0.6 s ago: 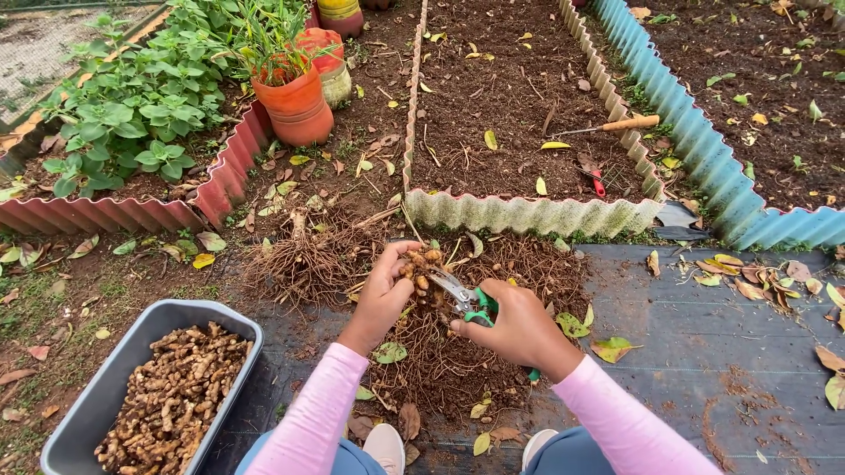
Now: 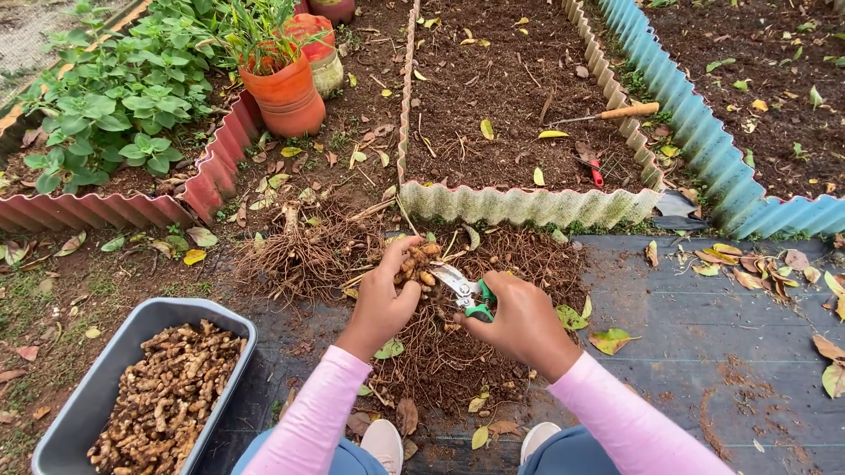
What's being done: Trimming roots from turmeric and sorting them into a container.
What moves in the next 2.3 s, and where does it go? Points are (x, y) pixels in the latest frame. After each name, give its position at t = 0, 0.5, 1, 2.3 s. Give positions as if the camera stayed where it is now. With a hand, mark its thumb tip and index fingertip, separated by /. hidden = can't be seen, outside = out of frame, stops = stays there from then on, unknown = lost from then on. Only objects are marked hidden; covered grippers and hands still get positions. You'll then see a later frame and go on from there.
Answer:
green-handled pruning shears: (473, 297) (482, 292) (481, 327) (486, 319)
right hand: (459, 318)/(491, 302) (463, 312)/(499, 298) (465, 319)/(462, 337) (466, 310)/(469, 327)

